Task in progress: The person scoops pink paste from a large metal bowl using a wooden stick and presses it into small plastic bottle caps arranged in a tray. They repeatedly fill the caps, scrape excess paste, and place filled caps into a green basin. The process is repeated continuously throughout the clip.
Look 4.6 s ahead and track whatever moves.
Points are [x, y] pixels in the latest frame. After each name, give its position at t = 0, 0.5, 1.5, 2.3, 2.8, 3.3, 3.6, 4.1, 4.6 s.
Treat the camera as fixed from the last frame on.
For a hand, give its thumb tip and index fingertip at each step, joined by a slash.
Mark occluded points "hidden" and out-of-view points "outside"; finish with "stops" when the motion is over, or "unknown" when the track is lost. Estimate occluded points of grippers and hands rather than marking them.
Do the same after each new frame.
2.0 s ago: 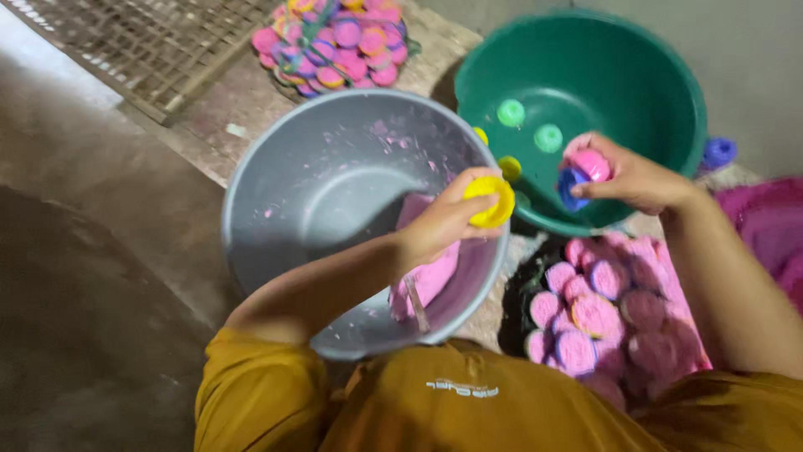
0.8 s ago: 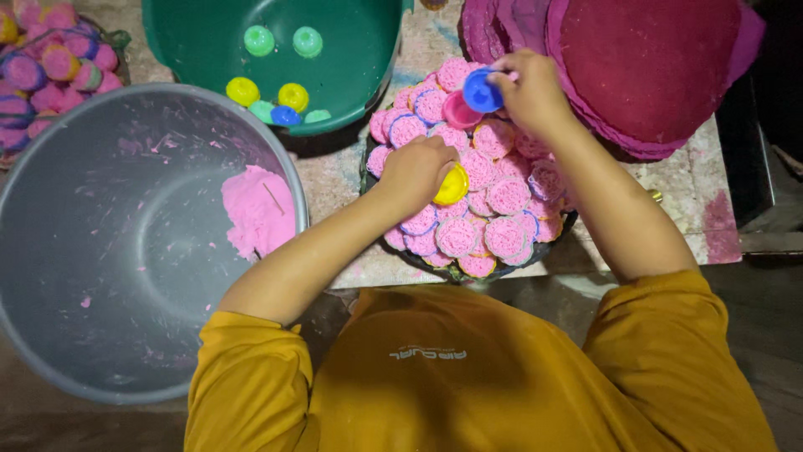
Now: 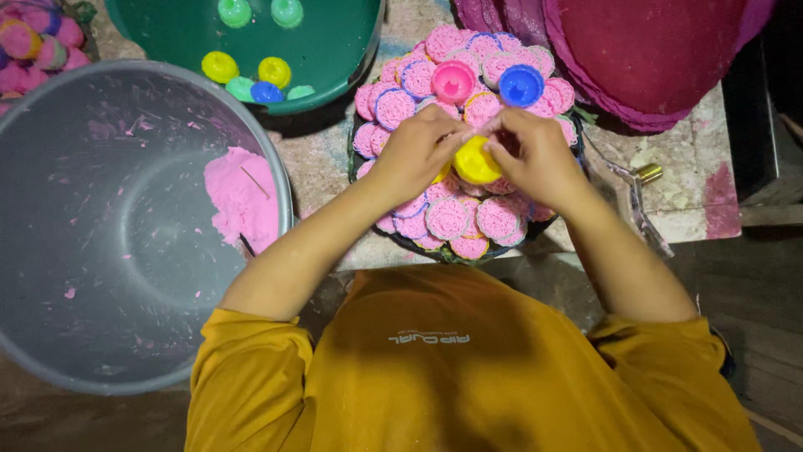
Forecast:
yellow plastic cap mold: [477, 161] [471, 186] stops
wooden dough press with white plunger: hidden hidden [412, 246] [112, 417] [106, 340] [150, 336] [150, 336] [141, 332] [135, 326]
wooden scooping stick: [246, 245] [246, 245] [246, 245] [246, 254] [246, 260] [264, 259] [254, 270] stops
left hand: [464, 139]/[465, 128] [428, 146]/[420, 140] [413, 278]/[426, 237] [199, 434]/[207, 415] [167, 344]/[157, 338] [173, 320]/[157, 315] [169, 320]/[153, 314] [164, 318]/[145, 310] [159, 311]/[136, 303]
right hand: [486, 149]/[490, 137] [575, 164]/[588, 148] [511, 285]/[528, 252] [181, 360]/[178, 325] [261, 261]/[245, 254] [318, 238]/[314, 228] [292, 258]/[297, 249] [277, 244]/[264, 236] [293, 241]/[288, 248]

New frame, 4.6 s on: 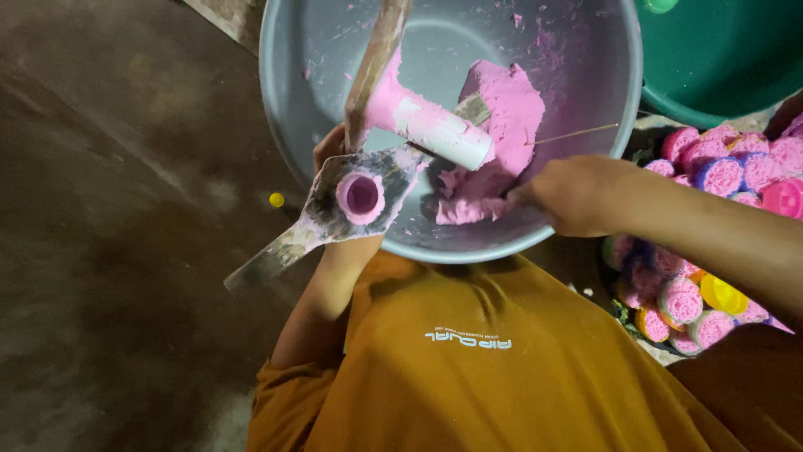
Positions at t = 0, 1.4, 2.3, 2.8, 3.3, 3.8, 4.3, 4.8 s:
wooden dough press with white plunger: [361, 161] [447, 140] [388, 43] [354, 41] [338, 32] [336, 21] [271, 16] [342, 15]
wooden scooping stick: [496, 205] [481, 179] [397, 2] [367, 8] [360, 5] outside [412, 25] [411, 76]
left hand: [395, 168]/[377, 141] [468, 169]/[472, 110] [414, 89]/[397, 58] [381, 98]/[366, 68] [371, 101]/[362, 86] [371, 94]/[365, 73] [324, 48]/[310, 5] [367, 38]/outside
right hand: [550, 209]/[520, 204] [525, 201]/[497, 170] [487, 142]/[491, 82] [452, 122]/[460, 105] [447, 120]/[445, 112] [450, 87]/[453, 73] [493, 116]/[478, 66] [470, 146]/[453, 93]

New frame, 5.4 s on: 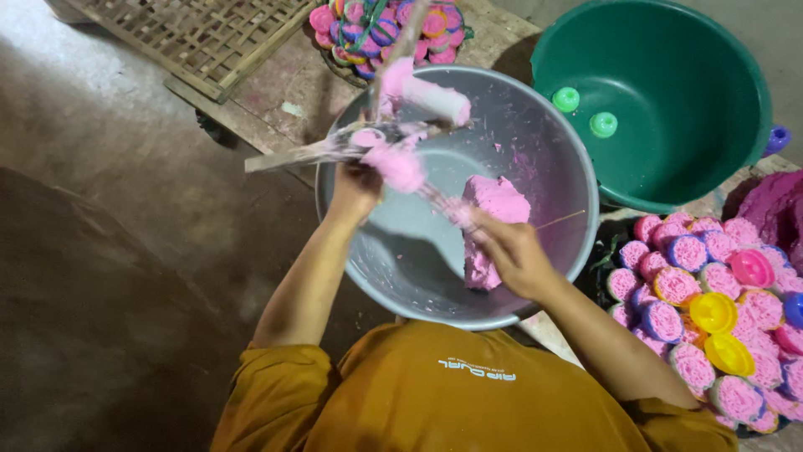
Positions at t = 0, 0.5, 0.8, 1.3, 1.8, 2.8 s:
wooden dough press with white plunger: [374, 126] [401, 175] [418, 202] [389, 153] [388, 133] [670, 332]
wooden scooping stick: [433, 196] [471, 207] [434, 225] [440, 198] [446, 191] [637, 257]
left hand: [389, 161]/[386, 138] [405, 187]/[385, 127] [431, 228]/[429, 172] [411, 184]/[400, 142] [407, 160]/[384, 99] [613, 350]/[623, 329]
right hand: [478, 232]/[463, 202] [510, 217]/[498, 205] [469, 248]/[459, 221] [481, 243]/[466, 231] [482, 232]/[471, 196] outside

